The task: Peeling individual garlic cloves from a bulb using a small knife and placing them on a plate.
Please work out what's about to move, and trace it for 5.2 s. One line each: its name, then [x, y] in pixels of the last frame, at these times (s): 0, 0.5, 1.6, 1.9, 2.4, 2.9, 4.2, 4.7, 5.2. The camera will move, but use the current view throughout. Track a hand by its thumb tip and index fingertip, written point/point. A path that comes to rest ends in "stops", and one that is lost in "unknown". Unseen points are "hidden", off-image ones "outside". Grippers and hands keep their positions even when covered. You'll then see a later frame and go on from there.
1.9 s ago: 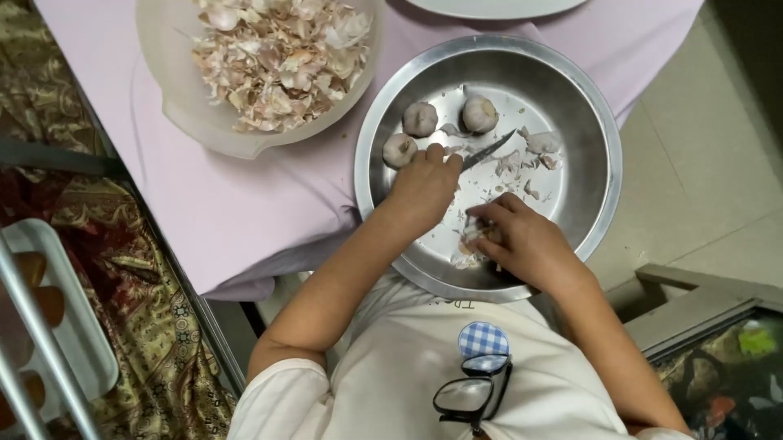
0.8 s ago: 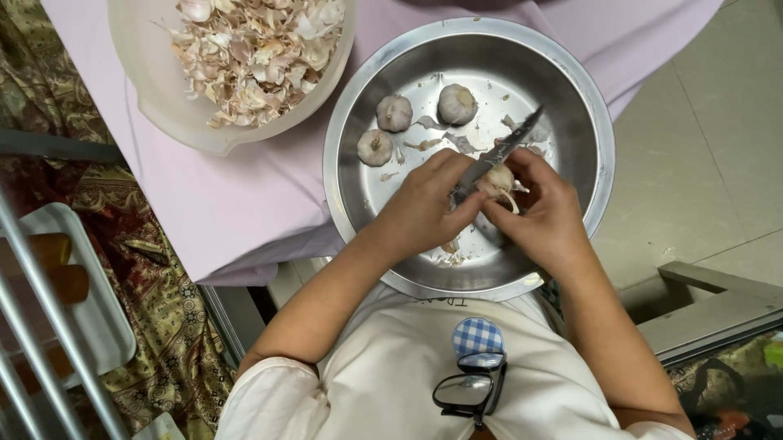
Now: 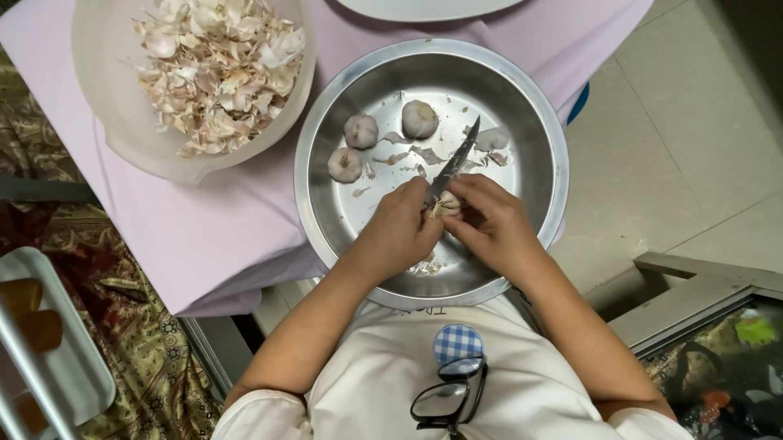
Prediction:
small paring knife: [443, 181] [406, 170] [434, 175] [420, 178] [448, 189] [419, 176] [447, 177] [445, 179] [422, 171]
partly broken garlic bulb: [447, 204] [457, 197] [454, 197] [470, 181] [456, 200] [458, 191] [466, 194] [458, 204] [461, 197]
left hand: [433, 213]/[427, 209] [421, 189]/[427, 183] [432, 196]/[439, 192] [422, 194]/[427, 192] [433, 212]/[435, 201] [425, 194]/[431, 194] [454, 197]/[456, 181] [447, 204]/[440, 193] [446, 199]/[436, 171]
right hand: [444, 219]/[450, 187] [453, 223]/[462, 172] [443, 211]/[452, 181] [472, 192]/[478, 165] [453, 210]/[462, 187] [471, 190]/[462, 161] [476, 195]/[473, 168] [460, 203]/[453, 182] [474, 192]/[467, 168]

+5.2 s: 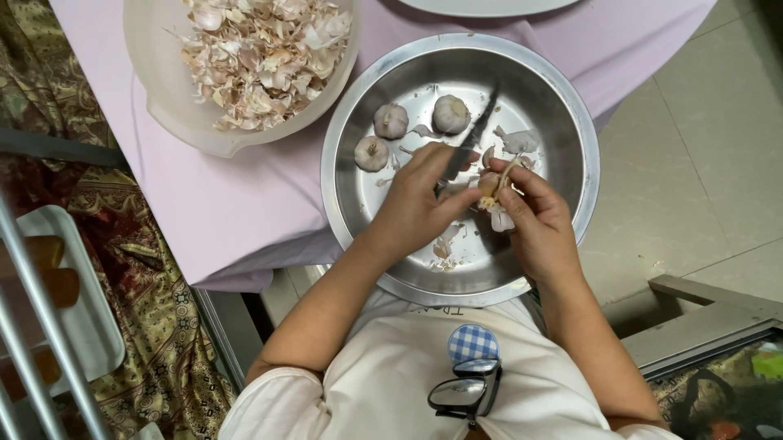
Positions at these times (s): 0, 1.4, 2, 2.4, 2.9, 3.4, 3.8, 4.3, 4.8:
small paring knife: [459, 160] [490, 181] [502, 181] [498, 180] [495, 169] [492, 177] [518, 209] [493, 168] [495, 175]
partly broken garlic bulb: [493, 191] [511, 189] [499, 207] [499, 203] [499, 191] [510, 191] [506, 205] [503, 195] [511, 197]
left hand: [481, 190]/[474, 161] [498, 192]/[501, 175] [490, 199]/[497, 179] [489, 196]/[485, 188] [492, 190]/[486, 184] [498, 202]/[503, 173] [485, 214]/[498, 192] [471, 191]/[482, 182] [484, 202]/[485, 192]
right hand: [507, 187]/[501, 162] [498, 203]/[507, 173] [499, 197]/[485, 203] [498, 193]/[486, 202] [504, 188]/[497, 175] [514, 198]/[522, 163] [497, 205]/[506, 183] [494, 193]/[501, 179] [492, 193]/[507, 187]

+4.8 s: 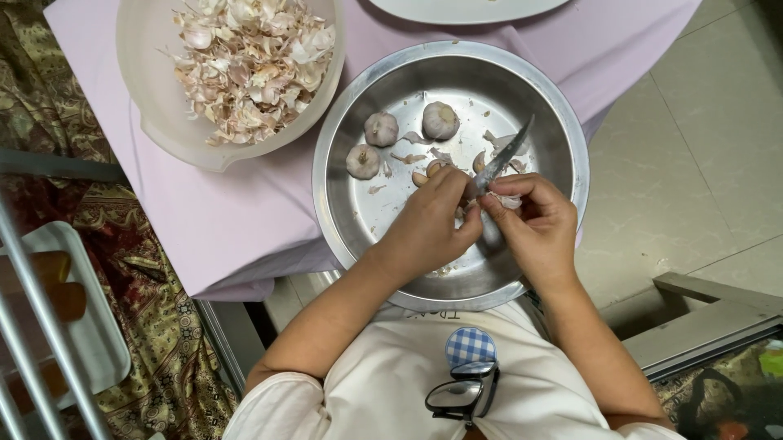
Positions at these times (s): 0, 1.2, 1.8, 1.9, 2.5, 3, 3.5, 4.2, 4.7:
small paring knife: [482, 180] [488, 178] [456, 160] [430, 146] [390, 157] [247, 186] [362, 175] [474, 174] [462, 158]
partly broken garlic bulb: [499, 200] [501, 200] [499, 191] [503, 181] [467, 168] hidden hidden hidden hidden
garlic clove: hidden hidden hidden hidden [397, 210] [397, 210] [419, 194] [483, 190] [489, 179]
left hand: [472, 207]/[472, 196] [477, 204]/[466, 200] [461, 183]/[463, 177] [445, 167]/[450, 161] [401, 167]/[409, 144] [277, 197]/[274, 167] [386, 196]/[376, 162] [468, 198]/[464, 188] [474, 184]/[463, 174]
right hand: [481, 198]/[495, 190] [483, 201]/[491, 191] [482, 188]/[486, 164] [483, 182]/[487, 159] [458, 171]/[458, 155] [311, 96]/[307, 51] [421, 202]/[421, 190] [478, 198]/[480, 178] [490, 190]/[490, 165]

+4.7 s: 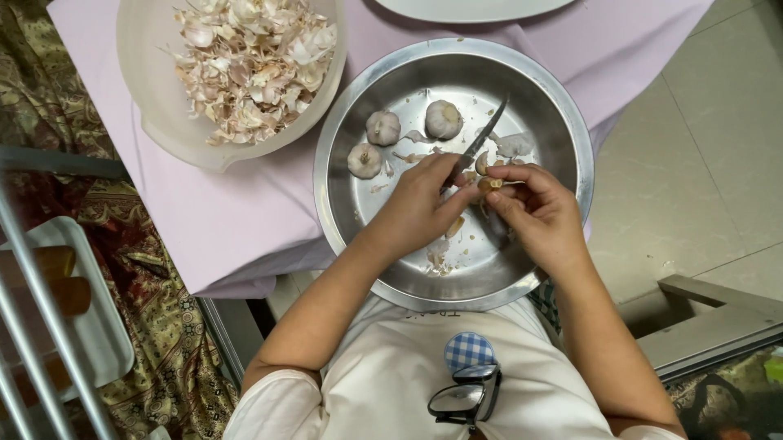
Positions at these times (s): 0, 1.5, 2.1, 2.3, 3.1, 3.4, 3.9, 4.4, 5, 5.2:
small paring knife: [464, 163] [488, 202] [491, 212] [492, 209] [486, 200] [480, 196] [441, 197] [458, 197] [475, 204] [475, 198]
garlic clove: [491, 185] [506, 193] [509, 193] [509, 193] [503, 183] [499, 181] [508, 175] [498, 183] [494, 192] [494, 189]
left hand: [475, 189]/[465, 178] [476, 213]/[492, 180] [492, 226]/[500, 183] [489, 226]/[499, 186] [484, 213]/[492, 176] [481, 202]/[489, 169] [451, 187]/[457, 155] [458, 208]/[458, 165] [467, 216]/[482, 186] [466, 210]/[479, 181]
right hand: [492, 195]/[492, 170] [504, 196]/[516, 177] [492, 194]/[505, 178] [491, 193]/[504, 179] [500, 188]/[507, 184] [497, 183]/[500, 171] [504, 183]/[511, 161] [492, 190]/[502, 168] [486, 200]/[495, 194] [485, 200]/[492, 193]

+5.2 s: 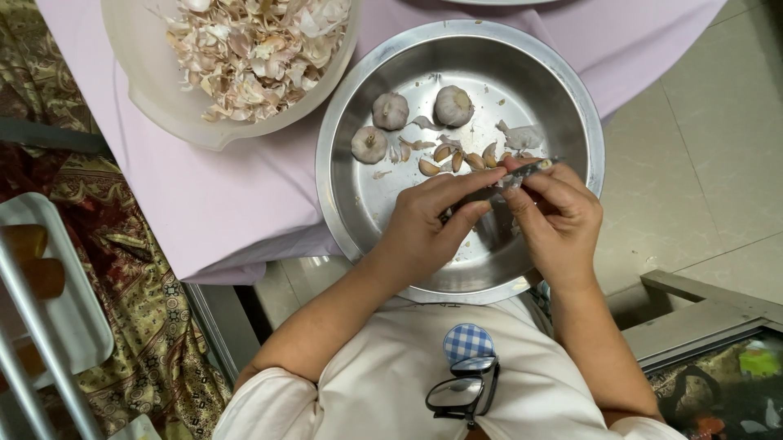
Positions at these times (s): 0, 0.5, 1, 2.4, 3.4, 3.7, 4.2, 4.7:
small paring knife: [493, 188] [494, 189] [496, 187] [472, 179] [472, 192] [497, 195] [503, 199] [505, 196]
left hand: [483, 200]/[498, 170] [490, 207]/[500, 165] [487, 203]/[498, 171] [464, 200]/[478, 160] [474, 207]/[488, 163] [494, 212]/[511, 161] [495, 216]/[510, 164] [491, 213]/[504, 174]
right hand: [498, 190]/[507, 183] [503, 188]/[512, 168] [505, 185]/[520, 168] [514, 189]/[537, 181] [520, 184]/[530, 169] [510, 189]/[524, 173] [523, 184]/[524, 158] [512, 192]/[514, 163]

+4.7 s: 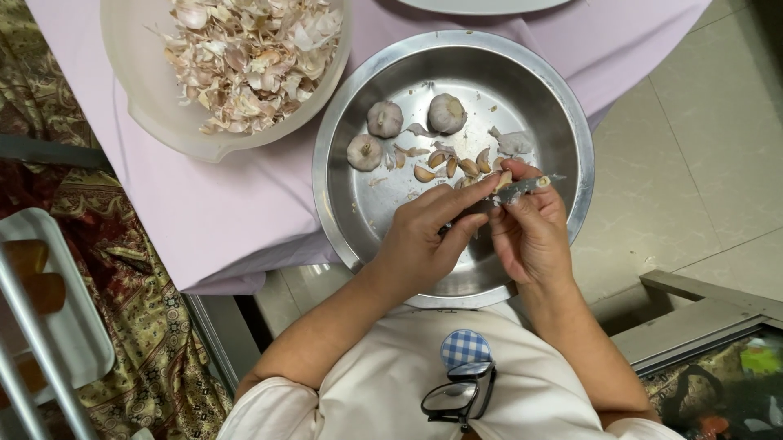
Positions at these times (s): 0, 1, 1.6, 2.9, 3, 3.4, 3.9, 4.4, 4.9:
small paring knife: [498, 198] [452, 187] [473, 194] [482, 196] [489, 196] [489, 202] [494, 195] [491, 198] [475, 190]
left hand: [485, 215]/[496, 176] [454, 201]/[464, 167] [468, 216]/[467, 168] [475, 216]/[489, 184] [477, 217]/[490, 182] [481, 218]/[495, 179] [472, 212]/[491, 181] [484, 221]/[501, 178] [466, 212]/[478, 174]
right hand: [507, 195]/[508, 166] [504, 202]/[503, 174] [499, 192]/[500, 175] [509, 188]/[512, 160] [509, 189]/[511, 161] [513, 192]/[512, 162] [511, 191]/[511, 168] [513, 191]/[513, 161] [524, 189]/[527, 161]

